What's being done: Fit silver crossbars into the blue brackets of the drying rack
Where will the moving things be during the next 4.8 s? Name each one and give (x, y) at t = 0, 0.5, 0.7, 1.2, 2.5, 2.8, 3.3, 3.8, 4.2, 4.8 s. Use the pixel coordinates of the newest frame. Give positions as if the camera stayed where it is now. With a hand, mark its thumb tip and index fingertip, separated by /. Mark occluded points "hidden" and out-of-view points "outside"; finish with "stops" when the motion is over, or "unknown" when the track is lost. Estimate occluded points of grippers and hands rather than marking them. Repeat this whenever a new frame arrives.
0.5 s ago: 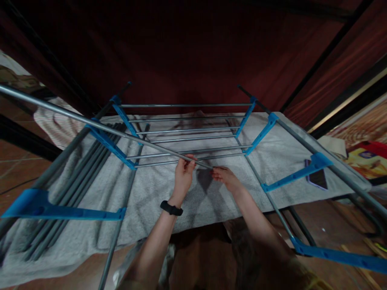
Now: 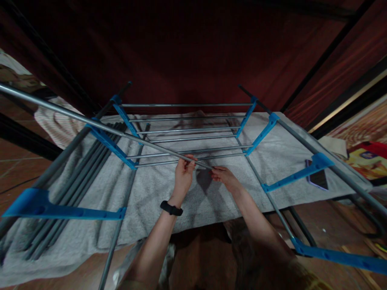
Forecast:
silver metal crossbar: (133, 139) (133, 136) (131, 133) (137, 102) (188, 156) (186, 160) (187, 165) (191, 166) (192, 168) (192, 169)
left hand: (195, 161)/(193, 158) (194, 162)/(192, 158) (194, 162)/(192, 157) (185, 163)/(182, 155) (151, 172)/(154, 172) (152, 174)/(154, 170) (156, 175)/(157, 171) (158, 175)/(163, 173) (170, 176)/(173, 176) (175, 174)/(179, 174)
right hand: (211, 170)/(211, 170) (209, 173)/(209, 174) (208, 174)/(207, 176) (212, 168)/(210, 164) (230, 158)/(229, 155) (231, 157)/(231, 153) (236, 153)/(234, 151) (237, 156)/(237, 156) stops

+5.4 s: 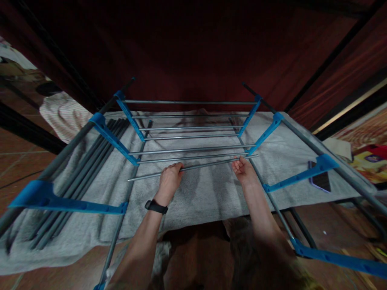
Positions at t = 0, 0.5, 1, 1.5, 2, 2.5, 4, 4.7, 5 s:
silver metal crossbar: (192, 168) (194, 167) (193, 167) (198, 168) (199, 163) (194, 161) (198, 160) stops
left hand: (182, 172)/(184, 169) (183, 170)/(185, 168) (182, 171)/(185, 167) (194, 175)/(196, 177) (180, 165)/(181, 163) (172, 163)/(174, 161) (153, 165)/(156, 162) (152, 163)/(151, 161) (157, 162)/(154, 161)
right hand: (239, 157)/(241, 158) (239, 158)/(240, 158) (235, 158)/(236, 158) (237, 161)/(239, 164) (239, 157)/(240, 158) (237, 153)/(237, 154) (249, 154)/(249, 153) (247, 156)/(248, 154) (244, 156)/(245, 154)

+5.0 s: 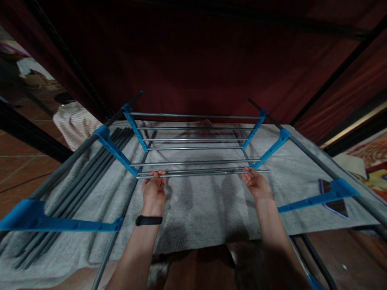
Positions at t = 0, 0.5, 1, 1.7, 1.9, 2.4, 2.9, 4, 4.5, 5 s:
silver metal crossbar: (203, 174) (196, 174) stops
left hand: (158, 175)/(156, 173) (175, 173)/(171, 173) (187, 174)/(187, 178) (199, 181)/(202, 179) (197, 182)/(202, 176) (191, 183)/(198, 176) (189, 182)/(194, 175) (189, 179)/(192, 176) (192, 179)/(191, 177) (194, 180)/(194, 177)
right hand: (249, 171)/(251, 169) (245, 172)/(245, 170) (243, 173)/(243, 170) (244, 173)/(244, 170) (244, 172)/(244, 170) (244, 172)/(244, 170) (251, 172)/(250, 170) (258, 170)/(256, 167) (257, 168)/(256, 167) (246, 167)/(247, 166)

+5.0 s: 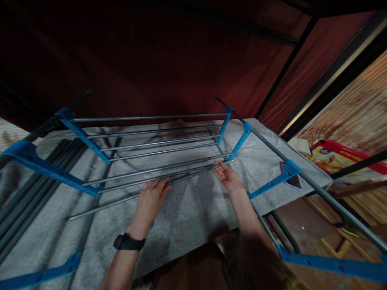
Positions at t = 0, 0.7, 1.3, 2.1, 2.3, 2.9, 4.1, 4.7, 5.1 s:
silver metal crossbar: (169, 183) (176, 181) (181, 180) (182, 180) (180, 180) (175, 180) stops
left hand: (169, 187)/(169, 183) (164, 187)/(165, 185) (161, 190)/(170, 185) (161, 192)/(171, 182) (163, 190)/(170, 183) (161, 188)/(162, 185) (162, 188)/(161, 184) (162, 188)/(162, 184) (164, 187)/(164, 184)
right hand: (220, 164)/(221, 162) (222, 166)/(223, 164) (223, 166)/(224, 165) (224, 165)/(225, 164) (223, 164)/(223, 164) (224, 163)/(223, 161) (220, 156)/(223, 160) (220, 155)/(223, 157) (218, 154)/(219, 153)

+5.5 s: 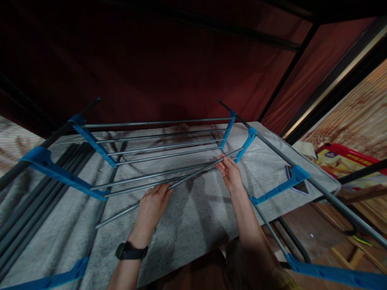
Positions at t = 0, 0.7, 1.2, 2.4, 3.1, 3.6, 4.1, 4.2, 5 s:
left hand: (171, 191)/(170, 187) (170, 189)/(171, 183) (170, 189)/(170, 181) (165, 192)/(172, 182) (164, 192)/(172, 182) (159, 192)/(168, 182) (151, 189)/(157, 183) (151, 191)/(159, 182) (150, 192)/(160, 183)

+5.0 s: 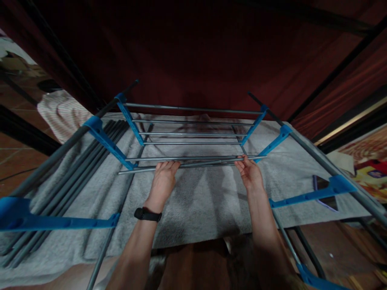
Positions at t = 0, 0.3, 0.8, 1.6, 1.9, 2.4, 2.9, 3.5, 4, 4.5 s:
left hand: (172, 172)/(181, 166) (170, 170)/(178, 165) (160, 169)/(167, 162) (157, 164)/(159, 153) (162, 160)/(156, 155) (166, 160)/(165, 162) (174, 162)/(173, 163) (180, 163)/(179, 165) (190, 169)/(191, 166) (182, 170)/(190, 160)
right hand: (244, 156)/(247, 159) (245, 156)/(246, 158) (252, 159)/(250, 158) (251, 159)/(249, 157) (251, 158)/(249, 157) (249, 155)/(248, 156) (237, 156)/(239, 157) (229, 159)/(230, 159) (234, 157)/(236, 160) (238, 155)/(237, 156)

